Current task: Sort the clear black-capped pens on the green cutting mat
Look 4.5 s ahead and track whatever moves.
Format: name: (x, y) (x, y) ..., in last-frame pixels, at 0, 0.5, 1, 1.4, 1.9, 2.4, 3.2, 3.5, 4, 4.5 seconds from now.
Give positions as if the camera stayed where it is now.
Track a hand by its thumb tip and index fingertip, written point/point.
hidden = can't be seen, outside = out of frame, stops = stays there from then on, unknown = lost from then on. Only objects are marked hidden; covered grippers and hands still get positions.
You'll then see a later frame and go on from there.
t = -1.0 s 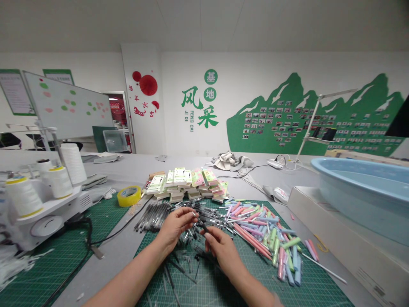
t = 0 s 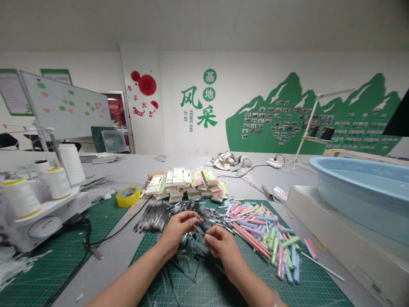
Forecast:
clear pen with black grip: (203, 228) (202, 228) (202, 228) (203, 228) (202, 231) (151, 209) hidden hidden hidden hidden
clear pen with black grip: hidden hidden hidden hidden hidden hidden hidden hidden (216, 227) (206, 228)
left hand: (198, 219)/(200, 218) (198, 218)/(200, 218) (198, 219)/(200, 217) (197, 218)/(200, 214) (200, 226)/(203, 224) (158, 203)/(157, 202) (162, 211)/(163, 211) (170, 232)/(171, 232) (158, 253)/(163, 251) (179, 237)/(181, 235)
right hand: (204, 234)/(207, 238) (206, 230)/(201, 241) (205, 231)/(201, 242) (205, 230)/(201, 241) (205, 232)/(201, 244) (216, 231)/(211, 228) (222, 234)/(216, 233) (225, 235)/(219, 235) (227, 234)/(220, 234) (211, 235)/(207, 232)

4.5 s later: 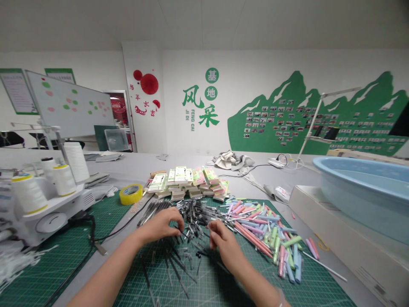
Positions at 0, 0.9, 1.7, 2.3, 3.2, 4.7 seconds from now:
clear pen with black grip: (208, 226) (202, 227) (199, 230) (205, 228) stops
left hand: (181, 235)/(183, 233) (179, 200)/(180, 200) (189, 211)/(191, 211) (179, 228)/(181, 228) (175, 230)/(178, 231) (199, 219)/(201, 217)
right hand: (212, 233)/(208, 230) (204, 232)/(200, 241) (203, 233)/(196, 242) (206, 230)/(200, 237) (206, 230)/(201, 238) (205, 234)/(210, 236)

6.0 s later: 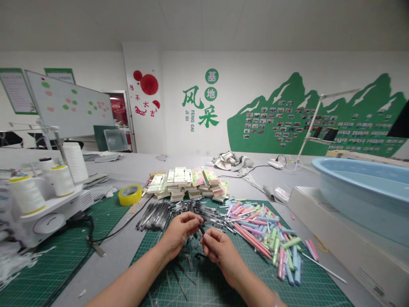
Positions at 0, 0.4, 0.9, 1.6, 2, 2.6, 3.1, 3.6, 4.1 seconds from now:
clear pen with black grip: (202, 230) (202, 230) (198, 230) (154, 211) hidden hidden hidden hidden hidden
clear pen with black grip: hidden hidden hidden hidden hidden hidden (216, 222) (211, 223) (205, 226)
left hand: (199, 221)/(200, 220) (199, 221)/(200, 221) (195, 217)/(198, 214) (156, 208)/(156, 207) (158, 209)/(158, 207) (167, 232)/(170, 232) (162, 241)/(167, 242) (170, 202)/(171, 201) (170, 198)/(172, 199)
right hand: (204, 234)/(204, 243) (204, 234)/(203, 245) (199, 239)/(198, 248) (210, 233)/(206, 232) (218, 232)/(212, 229) (222, 235)/(215, 228) (223, 232)/(218, 233) (219, 231)/(214, 227) (215, 233)/(207, 231)

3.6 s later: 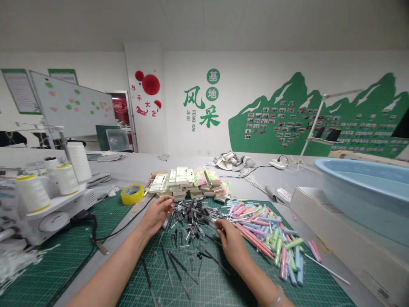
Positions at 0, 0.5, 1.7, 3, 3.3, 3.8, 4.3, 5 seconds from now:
clear pen with black grip: (213, 223) (208, 226) (213, 222) (211, 223) (210, 227) (205, 228) stops
left hand: (173, 202)/(174, 200) (173, 198)/(174, 198) (175, 214)/(175, 215) (186, 228)/(188, 227) (186, 222)/(188, 221) (195, 220)/(195, 218) (199, 225)/(199, 222) (200, 225)/(200, 215)
right hand: (222, 231)/(216, 227) (217, 232)/(210, 231) (214, 229)/(212, 235) (214, 228)/(210, 231) (213, 230)/(210, 234) (212, 234)/(207, 237) (210, 237)/(208, 233) (210, 239)/(210, 239)

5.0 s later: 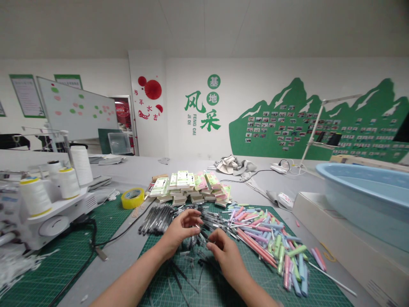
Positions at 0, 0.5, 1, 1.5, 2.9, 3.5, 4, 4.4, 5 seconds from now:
clear pen with black grip: (204, 235) (202, 234) (203, 235) (203, 236) (148, 216) hidden hidden hidden hidden
left hand: (201, 231)/(201, 220) (199, 233)/(201, 224) (199, 230)/(200, 224) (199, 227)/(198, 227) (154, 210)/(153, 208) (152, 211)/(151, 213) (154, 209)/(151, 207) (157, 210)/(155, 208) (174, 213)/(178, 209)
right hand: (210, 245)/(211, 245) (208, 244)/(210, 247) (208, 243)/(210, 247) (205, 243)/(207, 246) (221, 236)/(216, 235) (229, 238)/(223, 234) (229, 237)/(222, 233) (229, 237)/(222, 231) (226, 237)/(221, 238)

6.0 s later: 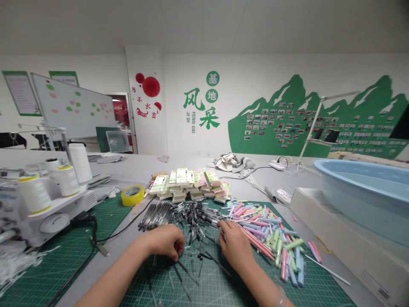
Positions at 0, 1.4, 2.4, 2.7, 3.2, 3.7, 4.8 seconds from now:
clear pen with black grip: (215, 223) (200, 224) (202, 228) (210, 224) (216, 221) (220, 219) (220, 218)
left hand: (176, 262)/(180, 258) (182, 203)/(185, 205) (195, 224)/(199, 219) (176, 221)/(179, 221) (180, 236)/(182, 236) (178, 233)/(181, 232) (155, 254)/(154, 248)
right hand: (225, 234)/(217, 229) (209, 231)/(203, 233) (206, 235)/(200, 237) (212, 229)/(207, 233) (218, 225)/(213, 229) (219, 223)/(217, 228) (218, 224)/(217, 229)

